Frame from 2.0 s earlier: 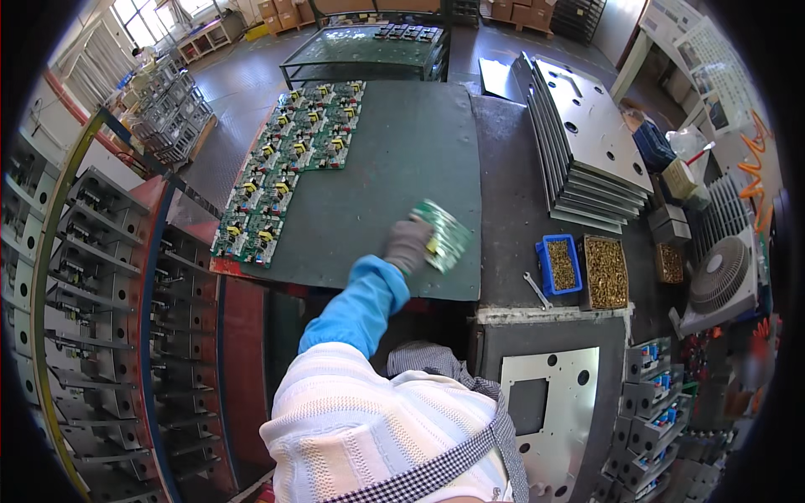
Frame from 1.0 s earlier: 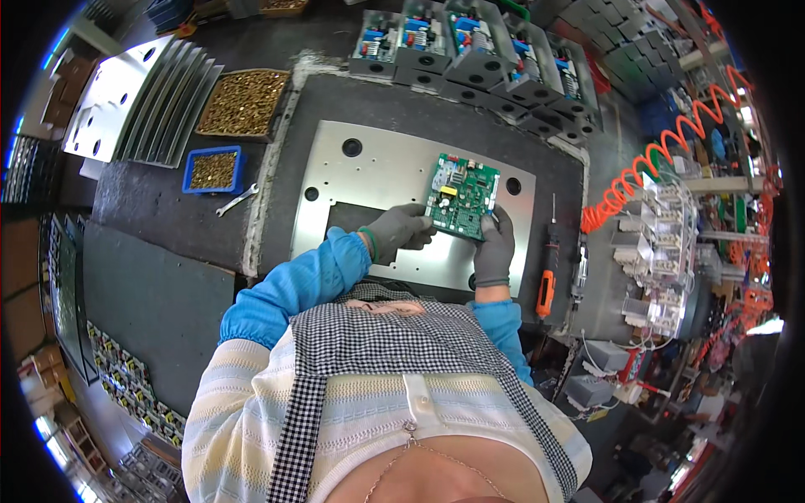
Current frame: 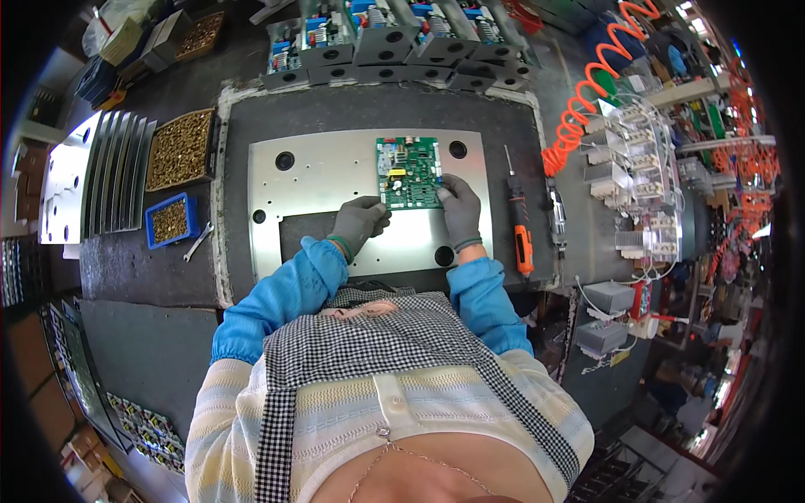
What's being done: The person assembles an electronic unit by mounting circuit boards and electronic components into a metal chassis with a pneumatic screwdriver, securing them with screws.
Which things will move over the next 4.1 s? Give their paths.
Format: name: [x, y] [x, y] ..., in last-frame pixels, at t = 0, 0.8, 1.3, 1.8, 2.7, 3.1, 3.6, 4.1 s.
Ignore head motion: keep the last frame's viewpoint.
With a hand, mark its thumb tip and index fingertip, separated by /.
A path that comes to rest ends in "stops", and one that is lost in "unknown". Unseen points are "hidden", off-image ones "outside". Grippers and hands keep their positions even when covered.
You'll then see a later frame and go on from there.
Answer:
orange and black electric screwdriver: [521, 229] [521, 229] [521, 229] [516, 232] [582, 177] [485, 225] [485, 230] [476, 225]
left hand: [383, 205]/[385, 203] [393, 205]/[395, 202] [270, 186]/[269, 181] [174, 197]/[180, 204] [201, 193]/[215, 182] [366, 246]/[370, 236] [360, 240]/[366, 229] [364, 248]/[371, 230]
right hand: [441, 190]/[442, 177] [450, 192]/[451, 179] [521, 205]/[526, 183] [516, 225]/[508, 218] [635, 193]/[598, 120] [512, 230]/[511, 142] [503, 232]/[505, 161] [486, 219]/[489, 160]

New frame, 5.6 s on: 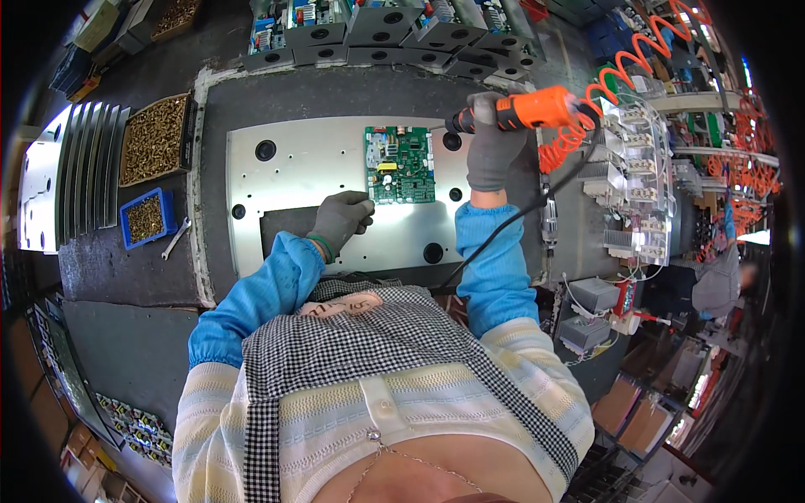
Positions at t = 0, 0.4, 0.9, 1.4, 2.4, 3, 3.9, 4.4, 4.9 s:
orange and black electric screwdriver: [516, 112] [499, 91] [486, 193] [482, 198] [476, 201] [480, 213] [479, 196] [483, 202] [461, 202]
left hand: [372, 203]/[371, 200] [360, 203]/[363, 201] [339, 200]/[359, 200] [345, 201]/[363, 204] [344, 196]/[356, 203] [342, 189]/[354, 195] [346, 192]/[360, 194] [351, 209]/[362, 201] [350, 207]/[360, 209]
right hand: [478, 100]/[490, 94] [460, 92]/[472, 86] [475, 190]/[487, 138] [467, 195]/[485, 141] [456, 196]/[480, 145] [452, 213]/[487, 155] [470, 185]/[491, 156] [470, 191]/[494, 162] [406, 200]/[445, 160]

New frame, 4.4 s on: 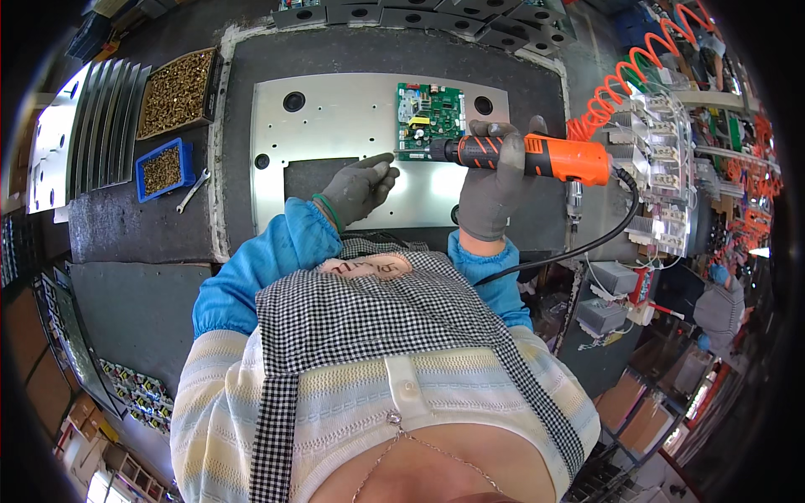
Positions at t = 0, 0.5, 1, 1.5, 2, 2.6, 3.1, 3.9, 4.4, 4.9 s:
orange and black electric screwdriver: [522, 155] [501, 151] [494, 130] [515, 150] [506, 132] [505, 71] [455, 14] [552, 186] [581, 213] [580, 189]
left hand: [381, 163]/[391, 158] [380, 161]/[390, 165] [376, 151]/[387, 163] [378, 145]/[389, 167] [371, 138]/[385, 163] [373, 154]/[385, 153] [361, 141]/[377, 139] [392, 153]/[404, 169] [426, 160]/[436, 177] [442, 162]/[451, 175]
right hand: [512, 140]/[532, 120] [447, 144]/[487, 110] [435, 136]/[470, 91] [493, 141]/[520, 102] [497, 117]/[512, 92] [479, 50]/[504, 43] [413, 23]/[421, 19] [544, 181]/[561, 135] [577, 205]/[592, 169] [587, 178]/[586, 162]

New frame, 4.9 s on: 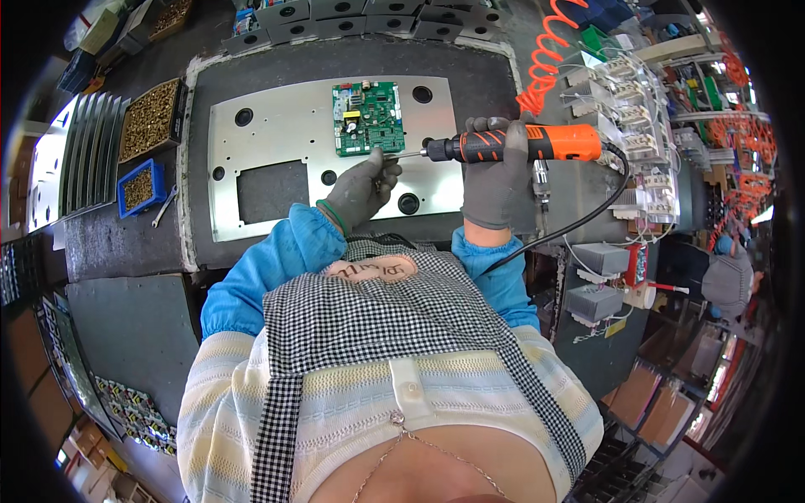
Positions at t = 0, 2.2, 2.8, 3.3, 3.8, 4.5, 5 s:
orange and black electric screwdriver: [516, 145] [430, 159] [414, 135] [169, 224] [155, 222] [146, 204] [128, 224]
left hand: [379, 153]/[392, 164] [134, 229]/[133, 231] [152, 303]/[148, 303] [141, 284]/[143, 284] [158, 286]/[165, 274] [159, 237]/[169, 228] [147, 235]/[158, 226]
right hand: [516, 128]/[518, 117] [407, 164]/[417, 123] [374, 138]/[394, 92] [171, 244]/[158, 204] [156, 240]/[150, 209] [146, 225]/[144, 186] [137, 256]/[124, 215]

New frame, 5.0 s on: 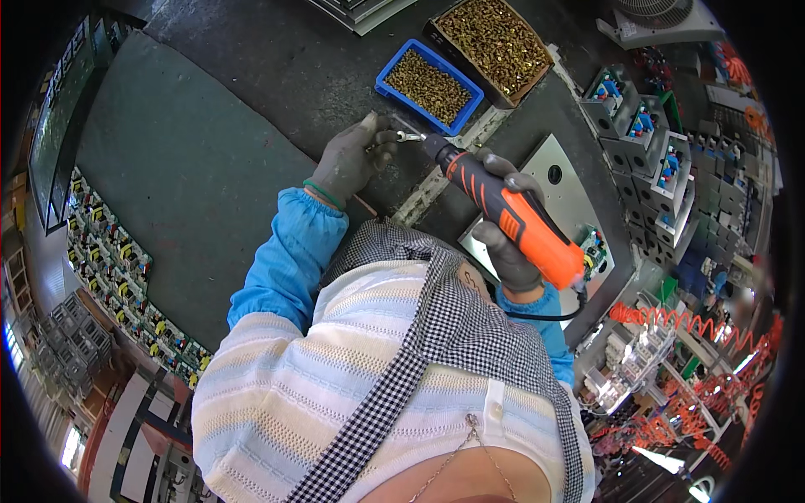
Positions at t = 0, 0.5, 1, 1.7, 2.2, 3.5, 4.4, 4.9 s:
orange and black electric screwdriver: [507, 210] [517, 209] [499, 46] [530, 28] [578, 145] [609, 167] [589, 255] [571, 284]
left hand: [369, 123]/[383, 124] [366, 118]/[377, 122] [337, 92]/[342, 79] [362, 77]/[369, 62] [430, 70]/[436, 76] [407, 124]/[415, 103] [355, 82]/[347, 58] [367, 115]/[366, 102]
right hand: [469, 240]/[504, 184] [487, 247]/[523, 184] [462, 56]/[481, 27] [502, 34]/[523, 7] [573, 175]/[584, 123] [615, 201]/[621, 160] [567, 274]/[596, 236] [548, 297]/[575, 256]

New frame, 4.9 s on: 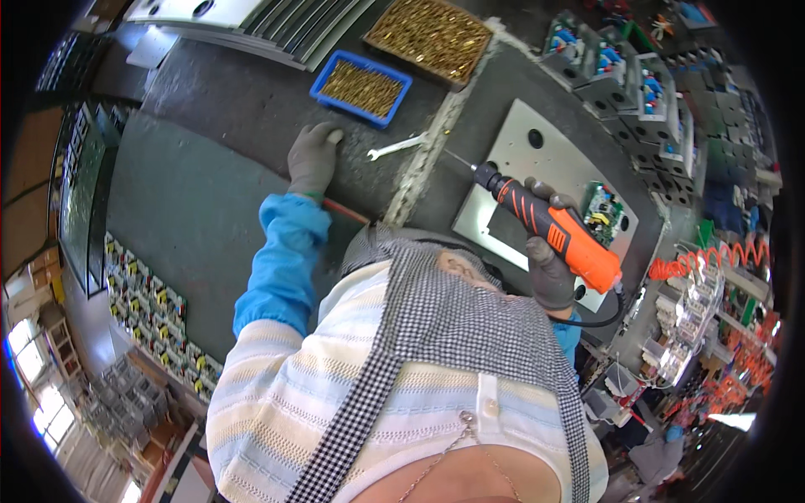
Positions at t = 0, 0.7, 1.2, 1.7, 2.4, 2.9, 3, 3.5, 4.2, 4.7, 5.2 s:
green circuit board: [601, 214] [601, 214] [601, 214] [618, 223] hidden hidden hidden hidden [627, 273] stops
metal chassis panel with cutouts: [543, 195] [543, 195] [543, 195] [562, 208] [615, 169] [621, 169] [621, 180] [592, 236] [567, 259] stops
orange and black electric screwdriver: [551, 226] [630, 335] [607, 351] [619, 301] stops
silver pneumatic screwdriver with coiled hose: hidden hidden [642, 305] [642, 305] [640, 315] [680, 339] [691, 342] [697, 325] [675, 342] [688, 335] [684, 337]
left hand: [340, 135]/[337, 125] [398, 153]/[387, 136] [515, 259]/[521, 235] [535, 265]/[537, 239] [649, 168]/[643, 140] [652, 181]/[652, 162] [659, 203]/[665, 186] [636, 297]/[654, 268] [487, 20]/outside [557, 84]/[564, 75] [432, 21]/[439, 11]
right hand: [534, 249]/[556, 200] [622, 343]/[636, 324] [609, 346]/[612, 337] [626, 307]/[628, 299] [631, 315]/[635, 306] [664, 349]/[659, 326] [668, 357]/[673, 321] [679, 342]/[682, 304] [666, 364]/[663, 328] [669, 352]/[674, 320] [663, 353]/[670, 320]

